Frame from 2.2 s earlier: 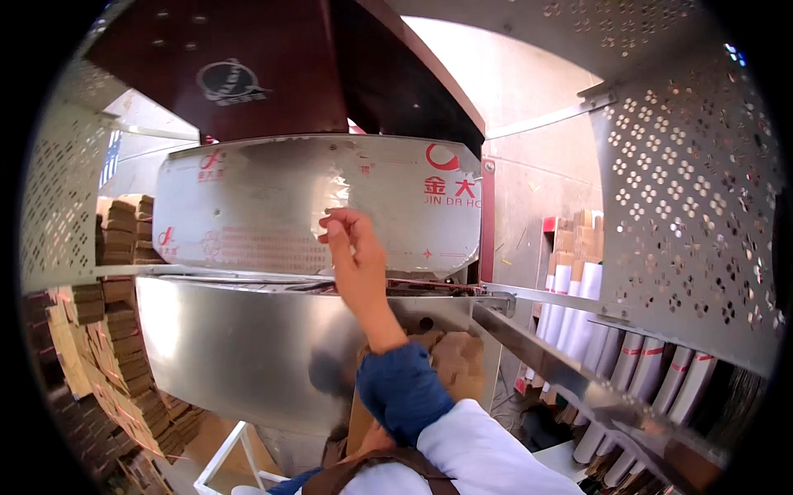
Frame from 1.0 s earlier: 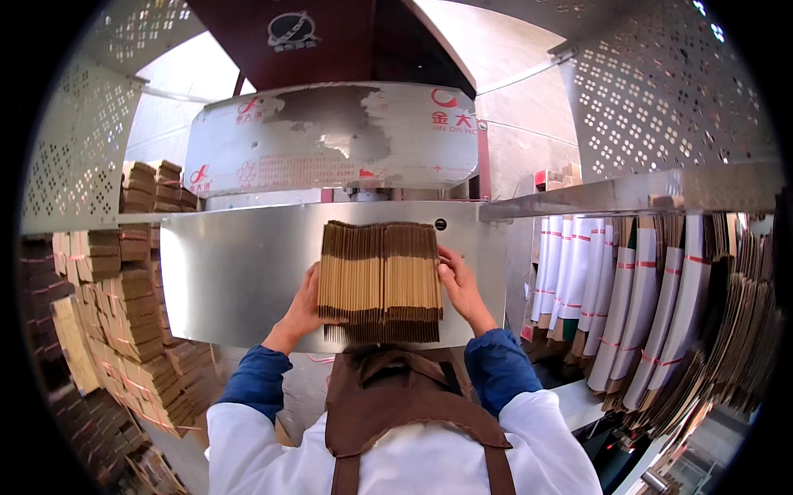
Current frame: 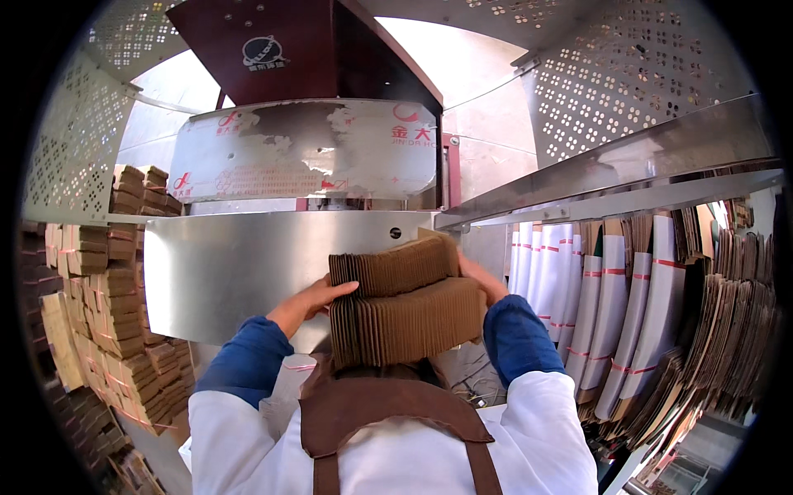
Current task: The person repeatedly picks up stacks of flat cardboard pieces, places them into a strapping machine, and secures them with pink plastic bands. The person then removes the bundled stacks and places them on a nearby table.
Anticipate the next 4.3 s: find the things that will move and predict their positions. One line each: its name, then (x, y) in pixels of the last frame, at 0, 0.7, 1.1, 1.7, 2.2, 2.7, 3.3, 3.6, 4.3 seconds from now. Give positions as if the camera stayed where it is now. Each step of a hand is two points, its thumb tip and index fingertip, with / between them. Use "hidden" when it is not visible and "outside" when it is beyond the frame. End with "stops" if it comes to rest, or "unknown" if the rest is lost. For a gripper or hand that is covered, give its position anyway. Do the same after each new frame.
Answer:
stack of flat brown cardboard blanks: (403, 301) (377, 295) (380, 293) (399, 248) (402, 247) (407, 217) (411, 201) stops
left hand: (355, 285)/(351, 276) (340, 282)/(340, 278) (349, 284)/(348, 272) (370, 293)/(346, 247) (376, 284)/(350, 248) (372, 249)/(348, 211) (375, 238)/(354, 204) (377, 243)/(359, 207) (383, 239)/(364, 202)
right hand: (447, 250)/(435, 258) (433, 244)/(423, 251) (418, 248)/(418, 244) (451, 256)/(450, 247) (428, 291)/(438, 277) (422, 263)/(444, 254) (423, 256)/(441, 245) stops

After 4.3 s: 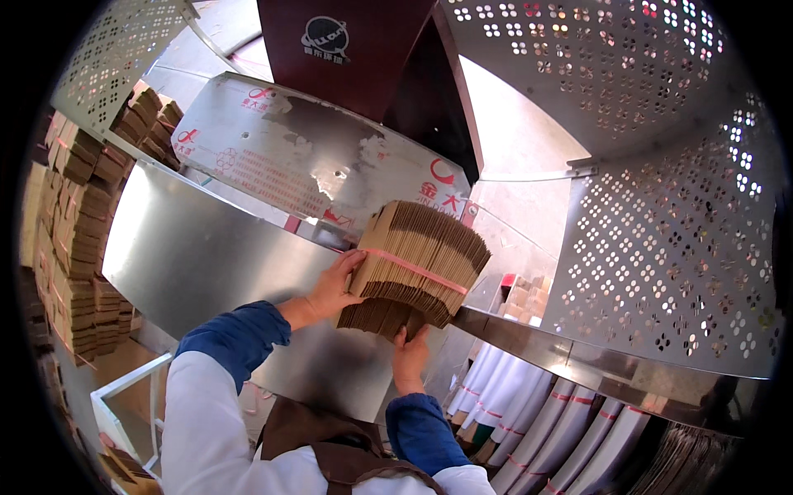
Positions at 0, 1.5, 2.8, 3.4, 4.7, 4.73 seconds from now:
stack of flat brown cardboard blanks: (414, 269) (410, 272) (337, 363) (348, 341) (177, 242) (169, 245)
left hand: (367, 301)/(363, 254) (361, 295)/(360, 250) (309, 339)/(321, 318) (287, 372)/(293, 308) (147, 333)/(131, 322) (148, 348)/(133, 341)
right hand: (402, 329)/(426, 323) (399, 332)/(423, 325) (376, 356)/(371, 348) (388, 363)/(401, 343) (180, 217)/(201, 200) (172, 218)/(192, 195)

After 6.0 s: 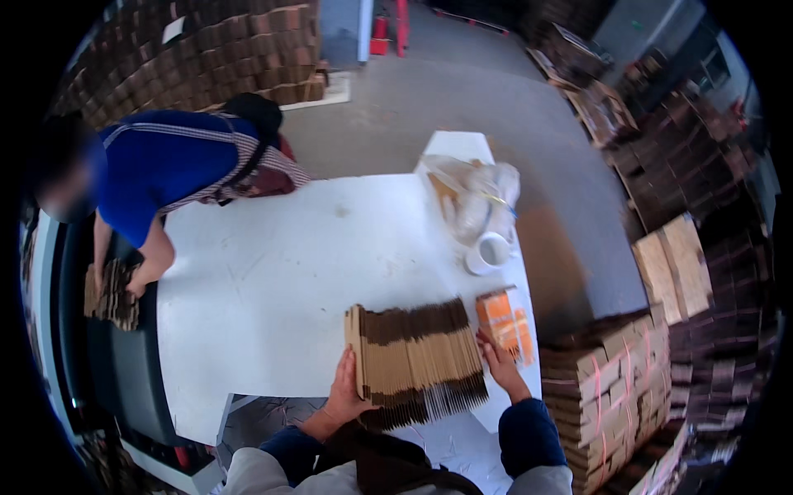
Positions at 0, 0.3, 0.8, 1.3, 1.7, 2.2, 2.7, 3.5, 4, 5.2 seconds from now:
stack of flat brown cardboard blanks: (415, 361) (408, 357) (467, 464) outside outside outside outside outside outside outside
left hand: (385, 406)/(352, 352) (378, 404)/(361, 359) (384, 436)/(405, 423) outside outside outside outside outside outside outside
right hand: (483, 346)/(481, 331) (472, 354)/(466, 335) (494, 488)/(506, 469) outside outside outside outside outside unknown

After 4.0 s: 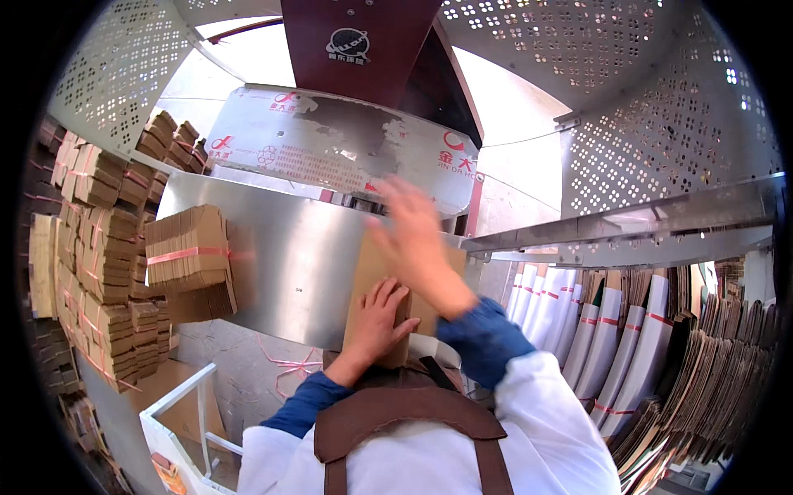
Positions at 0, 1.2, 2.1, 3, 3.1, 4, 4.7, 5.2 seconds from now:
stack of flat brown cardboard blanks: (399, 295) (419, 287) (404, 291) (445, 253) (441, 251) (451, 225) (452, 218) (454, 218)
left hand: (411, 323)/(403, 290) (404, 354)/(410, 333) (407, 333)/(398, 289) (409, 279)/(399, 228) (406, 280)/(396, 230) (419, 256)/(398, 215) (420, 254)/(404, 215) (421, 252)/(408, 210)
right hand: (374, 225)/(386, 186) (366, 171)/(374, 158) (449, 281)/(439, 288) (480, 288)/(475, 282) (455, 294)/(462, 290) (459, 270)/(465, 268) (459, 267)/(466, 262) (459, 265)/(468, 259)

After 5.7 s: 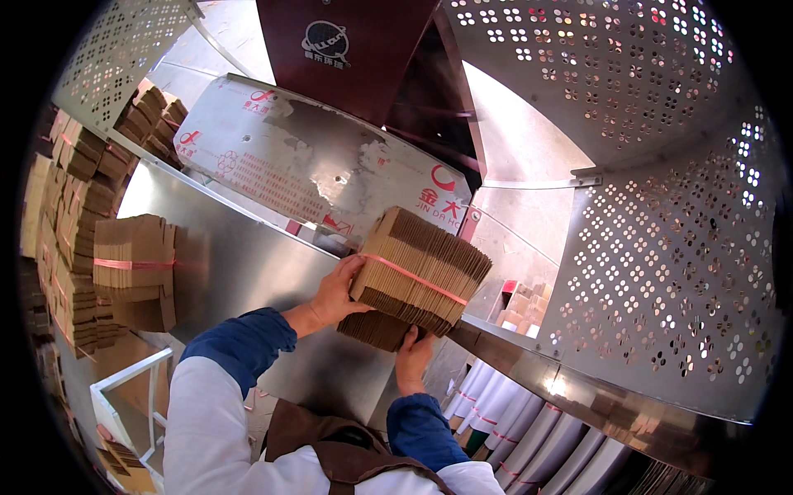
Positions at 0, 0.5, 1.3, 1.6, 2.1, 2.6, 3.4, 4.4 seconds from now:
stack of flat brown cardboard blanks: (135, 270) (135, 270) (135, 270) (135, 270) (135, 270) (148, 271) (253, 348) (268, 344)
stack of flat brown cardboard blanks: (415, 278) (414, 278) (349, 318) (356, 328) (377, 323) stops
left hand: (372, 309)/(363, 257) (369, 309)/(363, 257) (303, 350)/(322, 313) (335, 378)/(360, 343) (227, 313)/(232, 275) (131, 225)/(147, 226) (216, 351)/(201, 319) (224, 339)/(220, 316)
right hand: (415, 328)/(421, 327) (411, 330)/(416, 331) (324, 356)/(330, 354) (308, 337)/(308, 331) (302, 340)/(304, 333) (188, 334)/(193, 318) (341, 368)/(321, 357) (413, 353)/(436, 333)

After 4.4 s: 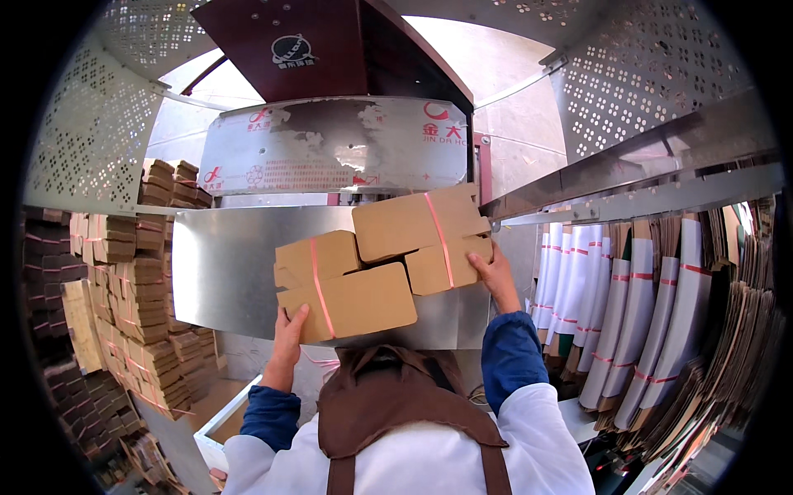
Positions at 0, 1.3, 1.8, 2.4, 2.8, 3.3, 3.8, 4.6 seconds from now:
stack of flat brown cardboard blanks: (343, 288) (333, 211) (333, 194) (331, 196) (332, 196) (332, 194) (333, 193) (342, 194)
stack of flat brown cardboard blanks: (424, 238) (421, 179) (426, 167) stops
left hand: (305, 306)/(295, 294) (297, 229)/(290, 215) (303, 206)/(296, 198) (295, 202)/(298, 204) (301, 200)/(302, 203) (301, 200)/(303, 203) (301, 199)/(303, 202) (298, 198)/(296, 194)
right hand: (469, 256)/(483, 235) (454, 219)/(468, 204) (409, 230)/(398, 202) (408, 238)/(397, 211) (411, 236)/(399, 207) (410, 235)/(399, 206) (410, 234)/(400, 205) (435, 192)/(445, 168)

